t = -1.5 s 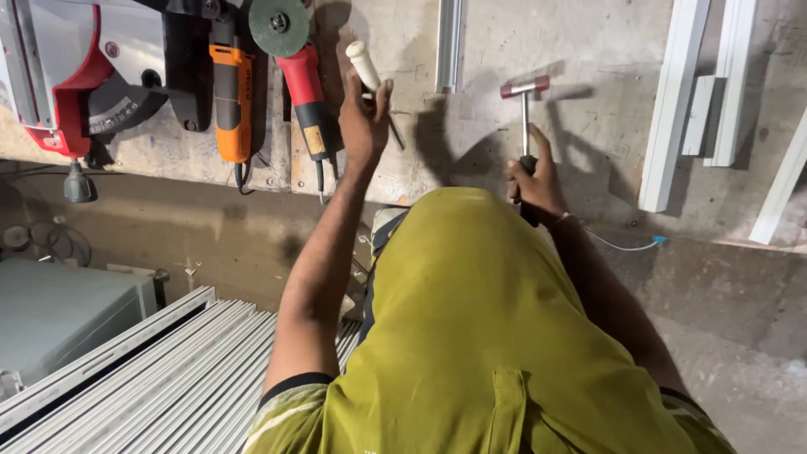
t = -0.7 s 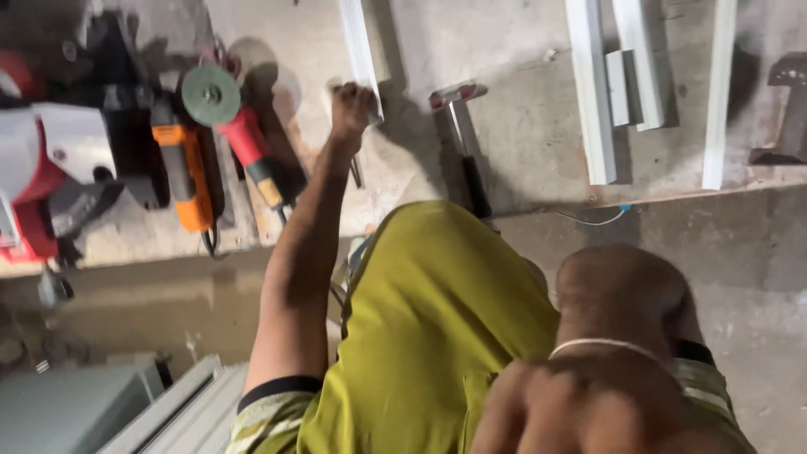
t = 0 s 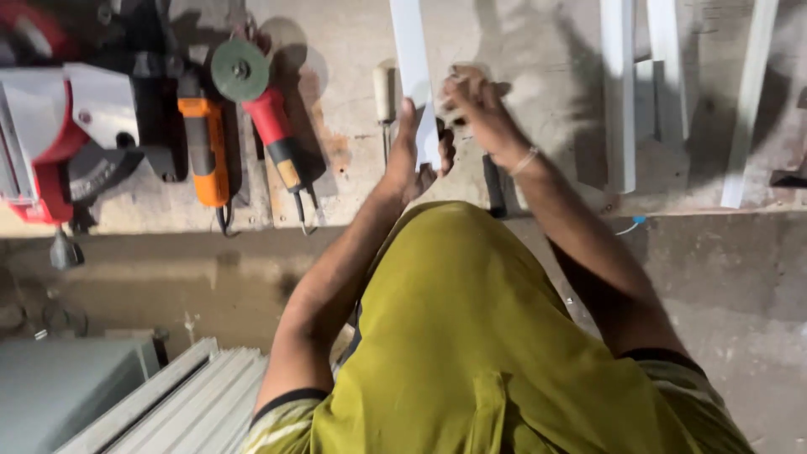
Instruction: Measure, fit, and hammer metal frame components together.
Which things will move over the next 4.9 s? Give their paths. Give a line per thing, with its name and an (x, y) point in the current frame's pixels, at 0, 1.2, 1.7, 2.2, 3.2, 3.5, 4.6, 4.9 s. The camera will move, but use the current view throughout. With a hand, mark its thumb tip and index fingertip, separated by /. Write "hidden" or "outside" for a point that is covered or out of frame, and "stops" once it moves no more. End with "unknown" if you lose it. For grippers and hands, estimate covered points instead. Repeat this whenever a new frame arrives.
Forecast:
long white metal profile: (415, 78) outside outside (737, 20) (737, 20) hidden hidden hidden
long white metal profile: (750, 101) (750, 101) (750, 101) (795, 32) outside outside (716, 59) (716, 59)
long white metal profile: (619, 95) (619, 95) (619, 95) (619, 95) (619, 95) (619, 95) outside outside
left hand: (400, 102)/(437, 132) (412, 175)/(405, 170) (407, 169)/(398, 168) (396, 167)/(390, 169) (389, 162)/(385, 166) (388, 164)/(384, 169) (396, 177)/(394, 175) (409, 165)/(407, 162)
right hand: (446, 89)/(446, 79) (683, 140)/(715, 126) (709, 118)/(733, 117) (690, 131)/(677, 134) (691, 119)/(741, 88) (667, 119)/(704, 88) (574, 137)/(606, 113) (567, 123)/(589, 111)

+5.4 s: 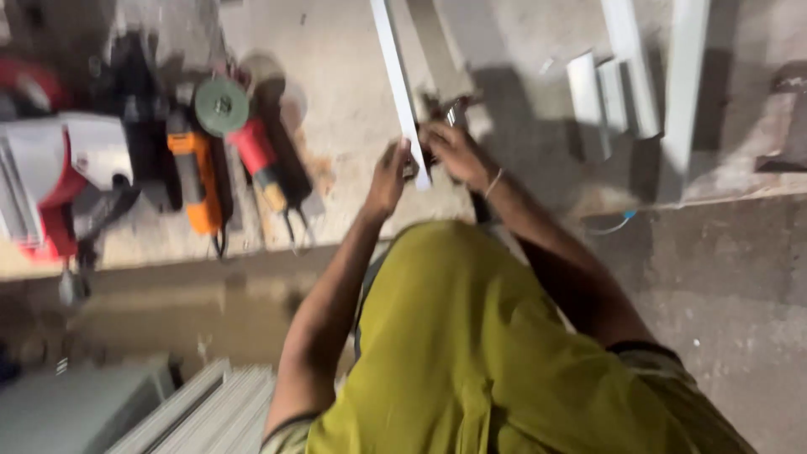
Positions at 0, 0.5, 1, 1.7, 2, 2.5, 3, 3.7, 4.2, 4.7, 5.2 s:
chisel with cream handle: (429, 113) (429, 113) (431, 124) (385, 116) (387, 118) (379, 120) (380, 119) (379, 121) (387, 134) (385, 146) (385, 149)
red-tipped mallet with black grip: (456, 120) (456, 120) (456, 120) (478, 133) (490, 135) (487, 133) (486, 134) (490, 138) (445, 136) (421, 155) (412, 160)
long white metal profile: (400, 88) (360, 121) (339, 111) stops
left hand: (405, 143)/(417, 145) (387, 146)/(386, 159) (355, 135)/(350, 143) (399, 134)/(384, 116) (403, 135)/(389, 115) (397, 137)/(385, 120) (396, 134)/(385, 122) (396, 137)/(384, 123) (403, 148)/(387, 131) (399, 157)/(385, 144) (400, 158)/(387, 142)
right hand: (426, 137)/(420, 125) (434, 145)/(439, 133) (433, 163)/(442, 147) (467, 154)/(475, 139) (497, 176)/(507, 150) (490, 173)/(498, 148) (490, 171)/(496, 150) (488, 164)/(498, 148) (457, 178)/(462, 150) (453, 190)/(441, 151) (468, 194)/(456, 186)

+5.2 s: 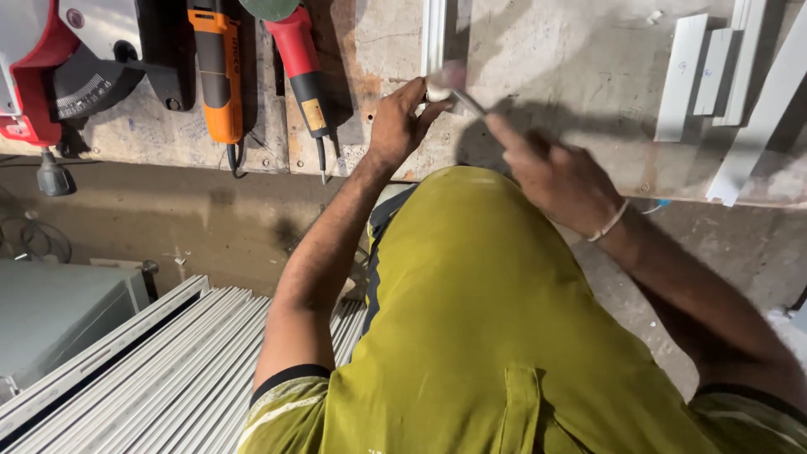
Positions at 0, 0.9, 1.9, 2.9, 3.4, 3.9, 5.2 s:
chisel with cream handle: (436, 92) (432, 94) (417, 83) (437, 89) (429, 89) (410, 107) (424, 82)
red-tipped mallet with black grip: (479, 111) (502, 85) (458, 82) (485, 120) hidden (453, 88) (467, 86)
left hand: (451, 106)/(439, 84) (448, 109)/(439, 83) (440, 97)/(432, 76) (454, 102)/(440, 71) (447, 102)/(433, 80) (436, 114)/(433, 90) (434, 101)/(429, 81)
right hand: (528, 162)/(520, 150) (509, 135)/(509, 87) (480, 122)/(468, 79) (520, 155)/(518, 111) (512, 140)/(520, 87) (476, 126)/(466, 83) (488, 131)/(473, 90)

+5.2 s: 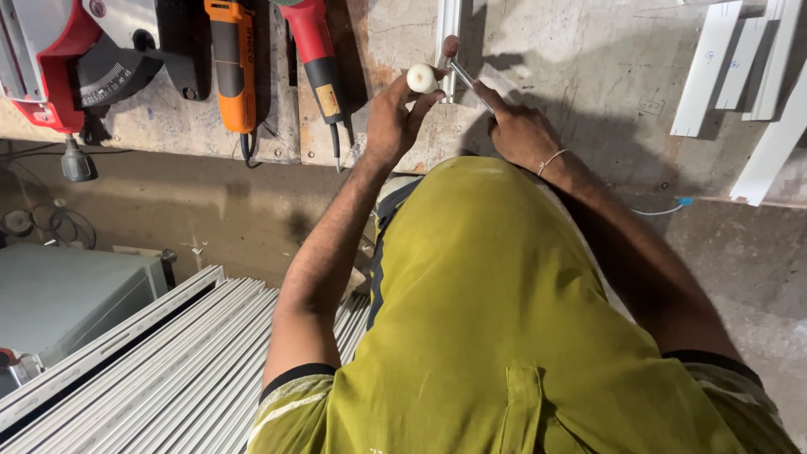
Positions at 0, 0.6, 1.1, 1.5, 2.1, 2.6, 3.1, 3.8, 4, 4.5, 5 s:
chisel with cream handle: (422, 82) (434, 81) (438, 86) (426, 102) (375, 25) (467, 37) stops
red-tipped mallet with black grip: (472, 83) (509, 98) (483, 107) (528, 90) (528, 97) stops
long white metal profile: (449, 25) (449, 25) (449, 25) (449, 25) (455, 33) (465, 15) (475, 8) (482, 2) (511, 4) (489, 15) (505, 8)
left hand: (442, 97)/(437, 77) (447, 98)/(440, 77) (450, 99)/(442, 73) (437, 108)/(438, 84) (397, 40)/(372, 33) (453, 92)/(452, 80) (448, 89)/(466, 86) (431, 112)/(443, 125) (381, 157)/(375, 159) (483, 37)/(493, 40) (505, 23)/(520, 36)
right hand: (498, 127)/(483, 85) (525, 148)/(529, 109) (518, 153)/(511, 112) (520, 127)/(535, 73) (456, 76)/(472, 63) (470, 52)/(476, 54) (481, 54)/(482, 54) (489, 69)/(478, 66) (517, 75)/(493, 67) (499, 105)/(473, 107) (517, 135)/(513, 138)

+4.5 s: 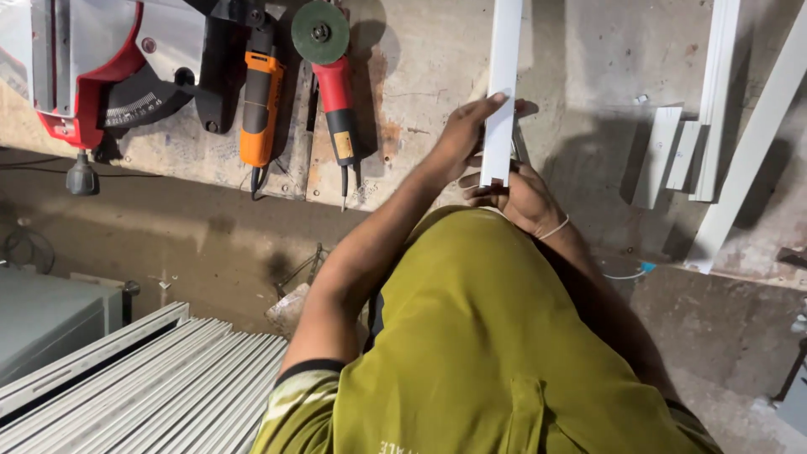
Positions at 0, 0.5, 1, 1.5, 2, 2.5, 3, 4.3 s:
long white metal profile: (502, 88) (513, 85) (635, 89) (482, 101) (605, 169) (722, 128) (800, 93) (768, 152)
long white metal profile: (716, 98) (716, 98) (716, 98) (716, 98) (716, 98) (716, 98) (716, 98) (789, 98)
left hand: (492, 104)/(498, 108) (509, 96)/(520, 108) (435, 156)/(420, 125) outside (649, 347)/(682, 296) (524, 158)/(520, 141) (527, 176)/(518, 161) (501, 191)/(494, 176)
right hand: (501, 160)/(478, 159) (513, 187)/(510, 189) (605, 152)/(666, 127) (616, 254)/(634, 240) (570, 191)/(591, 179) (650, 205)/(694, 184) (724, 157)/(762, 135) (668, 184)/(694, 168)

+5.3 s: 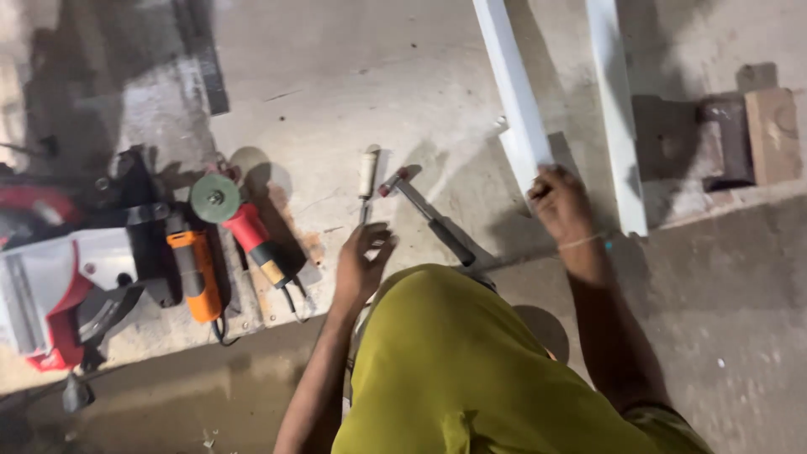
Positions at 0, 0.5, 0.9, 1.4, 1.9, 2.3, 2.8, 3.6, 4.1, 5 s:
red-tipped mallet with black grip: (425, 214) (425, 214) (425, 214) (425, 214) (425, 214) (425, 214) (425, 214) (425, 214) (425, 214) (442, 201)
long white metal profile: (514, 88) (486, 101) (474, 115) (347, 152) (503, 130) stops
short white metal profile: (517, 164) (517, 164) (517, 164) (517, 164) (517, 164) (517, 164) (536, 158) (544, 192) (538, 210) (331, 185)
small white metal offcut: (555, 150) (555, 150) (555, 150) (555, 150) (555, 150) (559, 157) (560, 174) stops
left hand: (395, 237)/(386, 226) (429, 202)/(431, 191) (387, 209)/(392, 204) (364, 190)/(365, 180) (476, 180)/(458, 147) (403, 241)/(401, 228) (380, 251)/(378, 241) (397, 241)/(397, 231) (411, 234)/(412, 222) (347, 188)/(329, 176)
right hand: (546, 171)/(546, 177) (508, 167)/(507, 175) (492, 187)/(500, 187) (443, 224)/(448, 211) (553, 202)/(565, 196) (565, 189)/(563, 194) (538, 201)/(557, 188) (545, 241)/(561, 232) (560, 250)/(561, 255) (444, 236)/(446, 214)

